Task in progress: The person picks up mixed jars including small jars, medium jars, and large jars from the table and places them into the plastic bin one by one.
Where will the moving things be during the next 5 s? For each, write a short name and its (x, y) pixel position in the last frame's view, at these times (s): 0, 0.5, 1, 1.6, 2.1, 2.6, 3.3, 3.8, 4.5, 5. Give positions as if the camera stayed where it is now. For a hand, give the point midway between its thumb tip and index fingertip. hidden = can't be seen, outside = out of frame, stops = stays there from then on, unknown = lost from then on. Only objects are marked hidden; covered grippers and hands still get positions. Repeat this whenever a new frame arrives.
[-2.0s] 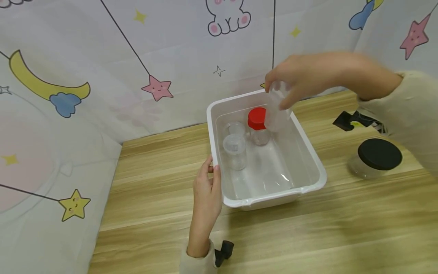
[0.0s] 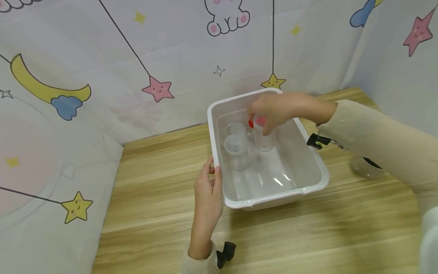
small clear plastic jar: (264, 132) (261, 139) (259, 143) (260, 145) stops
right hand: (256, 126) (253, 131) (251, 137) (250, 141) (248, 144) (248, 147) (249, 147) (250, 141) (252, 127) (261, 120)

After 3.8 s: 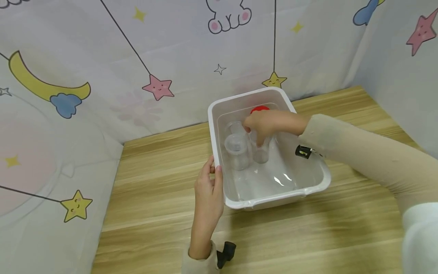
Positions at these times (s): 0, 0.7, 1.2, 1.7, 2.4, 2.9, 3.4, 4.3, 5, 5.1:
large clear jar with black lid: (377, 168) (377, 168) (377, 168) (377, 168) (377, 168) (377, 168) (377, 168) (387, 158) stops
right hand: (250, 139) (253, 126) (262, 119) (276, 113) (306, 115) (321, 124) (338, 131) (358, 149) (359, 153) (360, 154)

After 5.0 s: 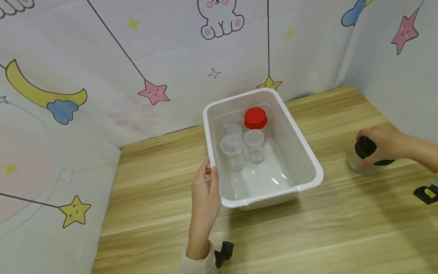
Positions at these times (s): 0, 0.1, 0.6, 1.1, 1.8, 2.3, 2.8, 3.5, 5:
large clear jar with black lid: (371, 155) (370, 154) (370, 154) (370, 149) (371, 140) (373, 136) (374, 133) (372, 126) (360, 112)
right hand: (352, 152) (353, 152) (352, 152) (352, 147) (353, 138) (356, 135) (356, 131) (355, 125) (340, 110)

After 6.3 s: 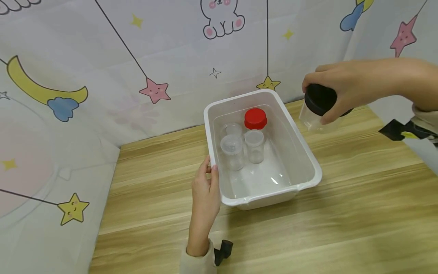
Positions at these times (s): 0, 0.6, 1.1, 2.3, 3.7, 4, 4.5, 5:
large clear jar with black lid: (324, 106) (307, 109) (292, 116) (264, 140) (250, 161) (248, 164) (247, 170) (247, 174)
right hand: (308, 110) (291, 113) (277, 121) (255, 142) (243, 163) (240, 167) (240, 174) (238, 178)

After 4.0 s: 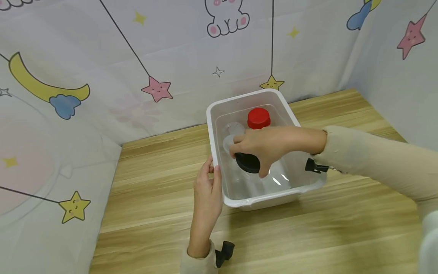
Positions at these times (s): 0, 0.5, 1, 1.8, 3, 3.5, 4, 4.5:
large clear jar with black lid: (251, 165) (250, 171) (250, 175) (249, 179) stops
right hand: (244, 168) (243, 175) (241, 179) (240, 183) (241, 188) (241, 189) (240, 188) (237, 178)

